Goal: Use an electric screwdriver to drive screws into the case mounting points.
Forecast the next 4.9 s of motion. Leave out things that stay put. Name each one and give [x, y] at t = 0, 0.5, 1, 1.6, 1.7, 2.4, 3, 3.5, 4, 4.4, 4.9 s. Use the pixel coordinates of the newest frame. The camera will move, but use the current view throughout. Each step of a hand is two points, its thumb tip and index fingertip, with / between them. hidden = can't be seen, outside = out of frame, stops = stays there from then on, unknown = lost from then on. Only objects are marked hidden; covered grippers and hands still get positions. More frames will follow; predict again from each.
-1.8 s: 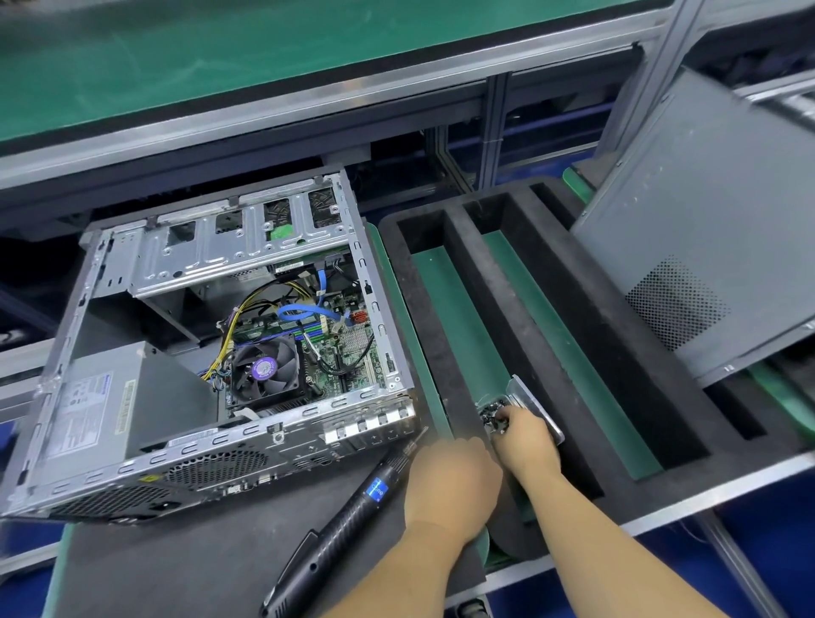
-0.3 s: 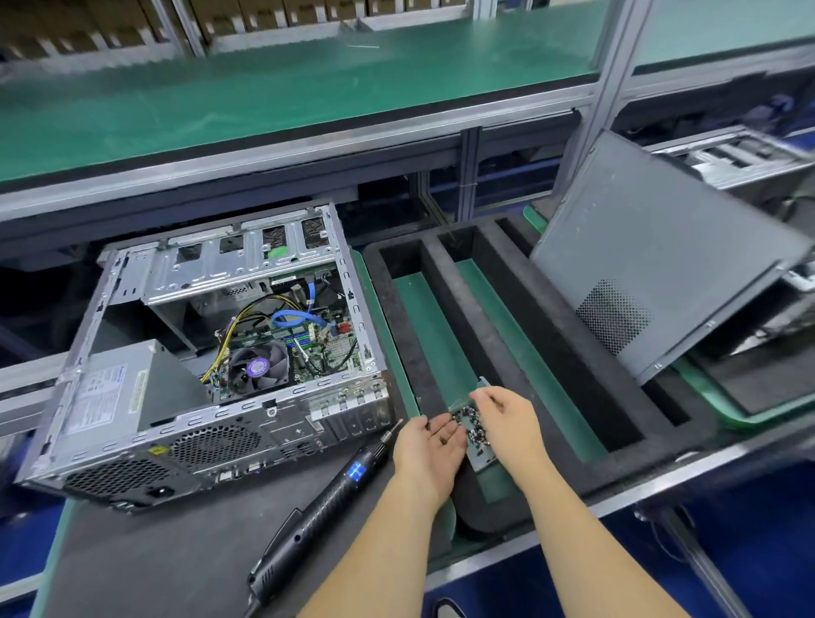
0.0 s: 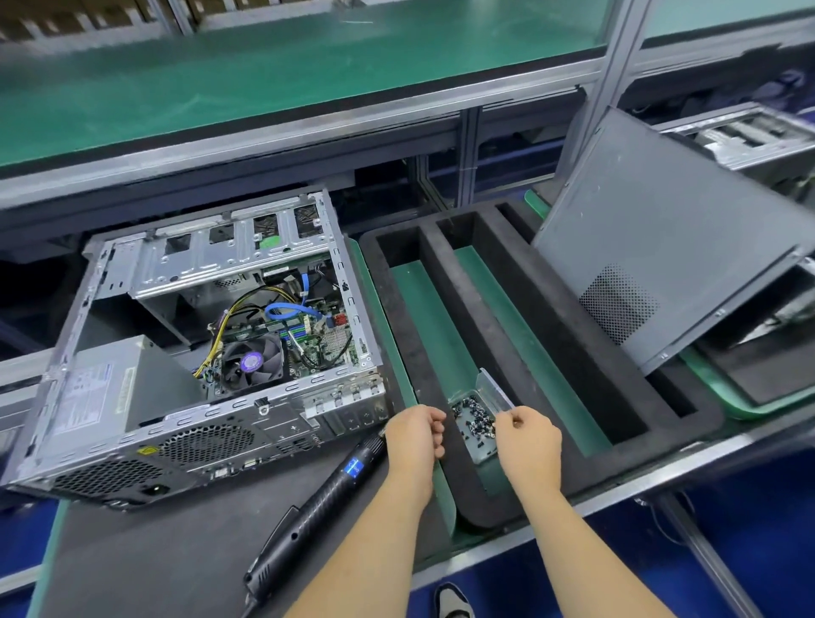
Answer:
black electric screwdriver: [318, 510] [318, 510] [318, 510] [318, 510] [318, 510] [318, 510] [318, 510] [329, 505] [369, 507] [403, 497] [362, 546]
left hand: [433, 429]/[444, 422] [455, 437]/[450, 449] [453, 440]/[448, 451] [449, 440]/[446, 450] [449, 439]/[446, 449] [413, 430]/[429, 440] [234, 495]/[252, 473] [218, 477]/[212, 488] [286, 468]/[301, 466] [287, 453]/[297, 446] [277, 450]/[291, 440]
right hand: [511, 421]/[515, 443] [495, 444]/[485, 442] [493, 441]/[486, 441] [492, 440]/[482, 441] [492, 440]/[483, 440] [459, 408]/[455, 423] [277, 472]/[291, 473] [326, 472]/[376, 468] [364, 469]/[366, 506] [389, 474]/[394, 464] [320, 565]/[336, 523]

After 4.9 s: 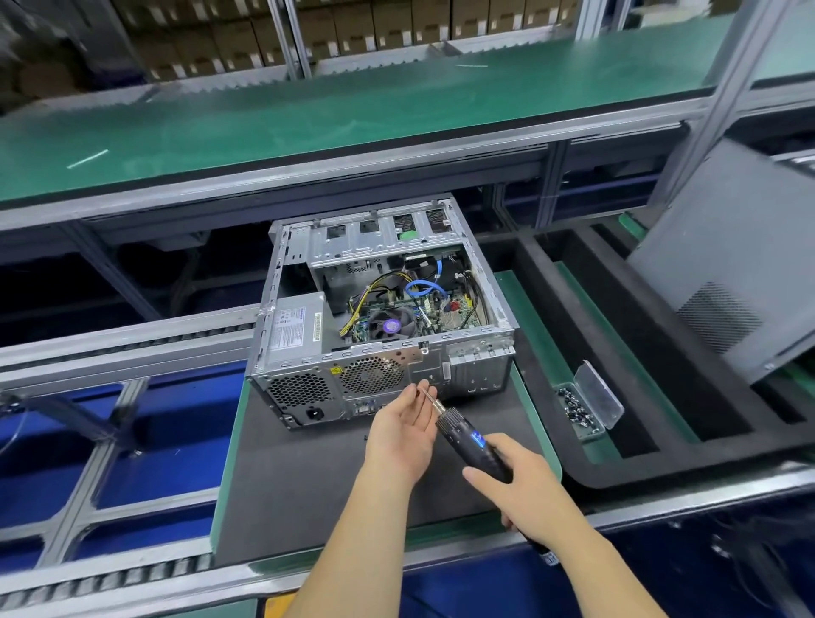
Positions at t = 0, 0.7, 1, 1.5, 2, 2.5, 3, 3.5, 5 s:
black electric screwdriver: [494, 471] [490, 480] [486, 486] [472, 496] [447, 505] [446, 505] [445, 509] [446, 505] [451, 497]
left hand: [422, 391]/[429, 387] [415, 401]/[417, 391] [410, 410]/[412, 399] [408, 402]/[410, 393] [413, 399]/[420, 393] [373, 308]/[375, 306] [388, 384]/[374, 362] [390, 382]/[373, 362] [386, 378]/[381, 359]
right hand: [466, 474]/[471, 452] [463, 485]/[469, 465] [458, 490]/[466, 475] [437, 482]/[447, 479] [406, 514]/[421, 475] [409, 510]/[423, 473] [406, 514]/[423, 475] [406, 512]/[423, 472] [408, 506]/[429, 453]

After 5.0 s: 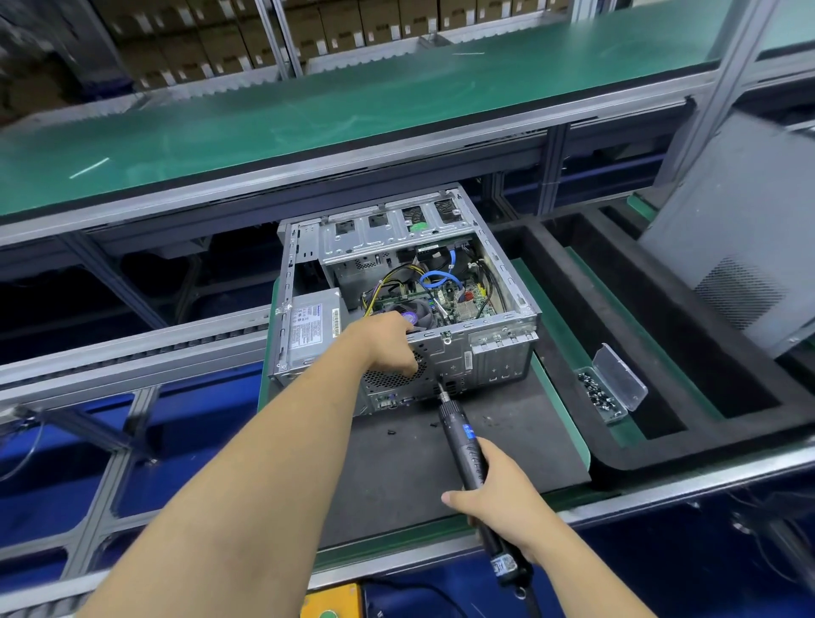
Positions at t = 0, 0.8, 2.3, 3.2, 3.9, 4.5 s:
black electric screwdriver: [481, 487] [487, 504] [474, 497] [472, 494] [466, 492] [475, 485]
left hand: [408, 370]/[401, 352] [418, 404]/[428, 412] [417, 332]/[406, 296] [403, 374]/[397, 346] [402, 373]/[396, 346] [398, 366]/[406, 331]
right hand: [440, 497]/[455, 443] [453, 534]/[452, 464] [440, 513]/[446, 460] [436, 509]/[445, 456] [428, 501]/[442, 451] [449, 482]/[452, 454]

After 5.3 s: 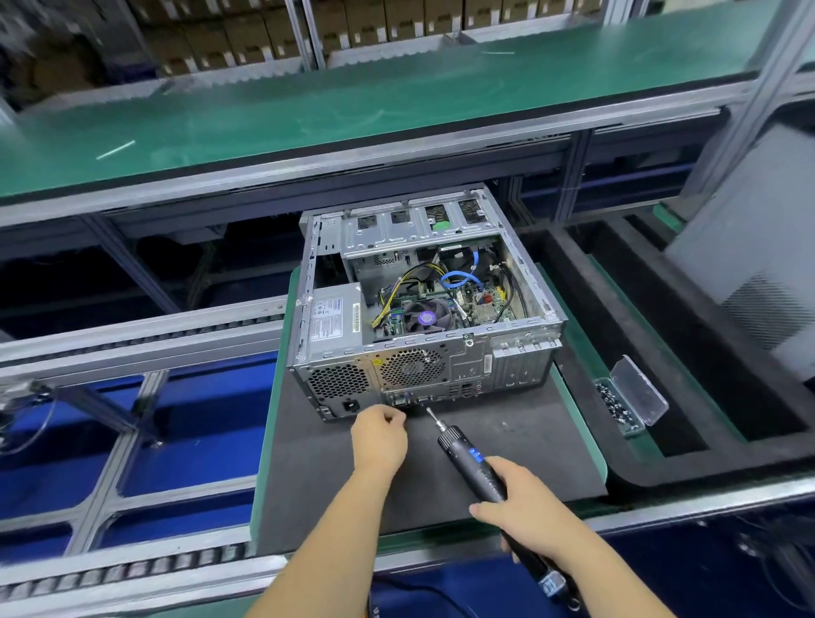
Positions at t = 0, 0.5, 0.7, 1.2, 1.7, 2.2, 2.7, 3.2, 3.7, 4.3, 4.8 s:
black electric screwdriver: [500, 505] [483, 513] [484, 514] [474, 516] [458, 504] [458, 505] [452, 505] [440, 503] [434, 504] [434, 508] [423, 508]
small black screw: [404, 419] [404, 411] [404, 411] [397, 411] [390, 401] [389, 404] [388, 399] [390, 393] [390, 394] hidden hidden
left hand: [392, 418]/[400, 423] [407, 415]/[414, 415] [408, 418]/[413, 417] [398, 418]/[405, 416] [389, 407]/[398, 408] [389, 400]/[394, 401] [389, 400]/[398, 400] [394, 395]/[407, 397] [392, 398]/[405, 399] [386, 384]/[389, 338] [391, 375]/[380, 350]
right hand: [473, 510]/[469, 476] [454, 517]/[449, 478] [455, 520]/[447, 481] [443, 524]/[437, 485] [431, 503]/[425, 468] [430, 507]/[425, 472] [424, 503]/[419, 470] [407, 503]/[415, 463] [397, 513]/[410, 454] [402, 517]/[412, 466] [379, 528]/[407, 455]

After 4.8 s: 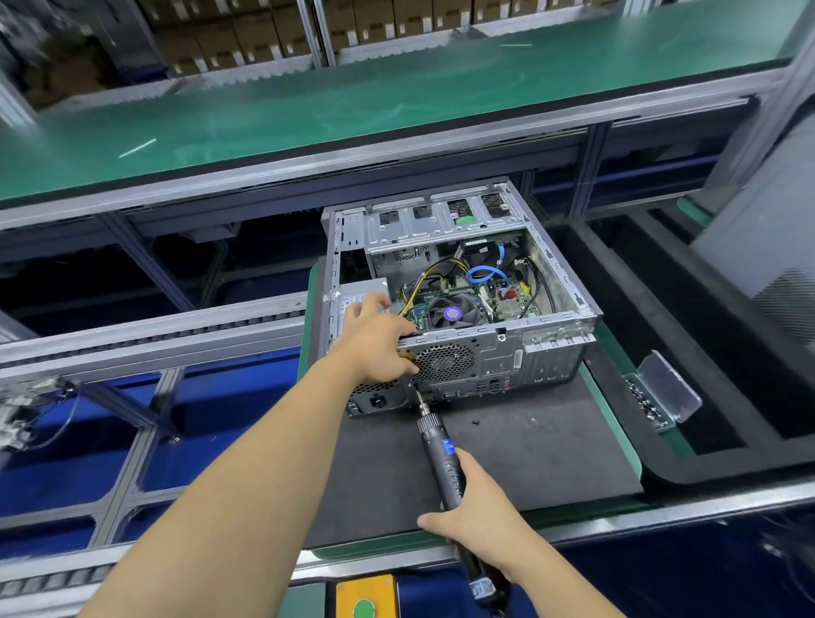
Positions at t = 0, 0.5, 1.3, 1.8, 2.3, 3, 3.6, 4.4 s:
black electric screwdriver: [456, 503] [449, 499] [560, 504] [542, 499] [515, 494] [515, 493] [517, 496] [474, 480]
left hand: [419, 370]/[407, 345] [418, 370]/[403, 351] [470, 416]/[468, 415] [444, 406]/[446, 397] [424, 411]/[432, 403] [419, 397]/[431, 399] [425, 400]/[431, 408] [413, 362]/[434, 357]
right hand: [414, 523]/[437, 450] [414, 505]/[431, 451] [530, 505]/[526, 475] [513, 505]/[504, 463] [488, 501]/[476, 460] [491, 501]/[476, 449] [491, 506]/[479, 451] [430, 501]/[438, 420]

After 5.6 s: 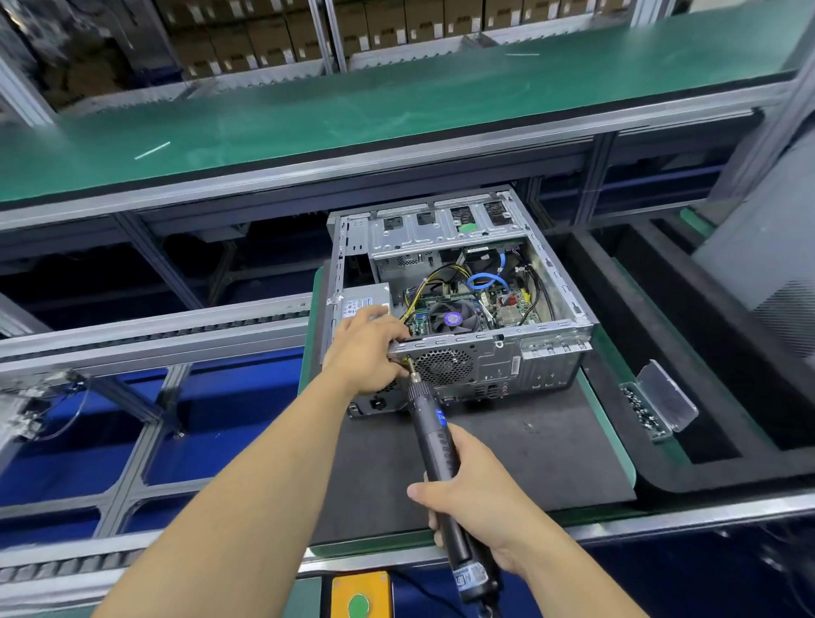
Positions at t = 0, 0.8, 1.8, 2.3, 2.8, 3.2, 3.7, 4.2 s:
black electric screwdriver: [448, 484] [461, 472] [482, 448] [463, 455] [497, 459] [475, 475] stops
left hand: [407, 372]/[409, 333] [401, 368]/[411, 332] [460, 467]/[467, 433] [464, 472]/[456, 442] [485, 474]/[493, 437] [614, 389]/[619, 399] [606, 397]/[613, 402] [606, 396]/[613, 401]
right hand: [405, 492]/[415, 443] [435, 469]/[433, 433] [468, 466]/[468, 445] [469, 456]/[463, 427] [483, 486]/[479, 452] [645, 405]/[634, 411] [649, 429]/[632, 419] [641, 415]/[632, 418]

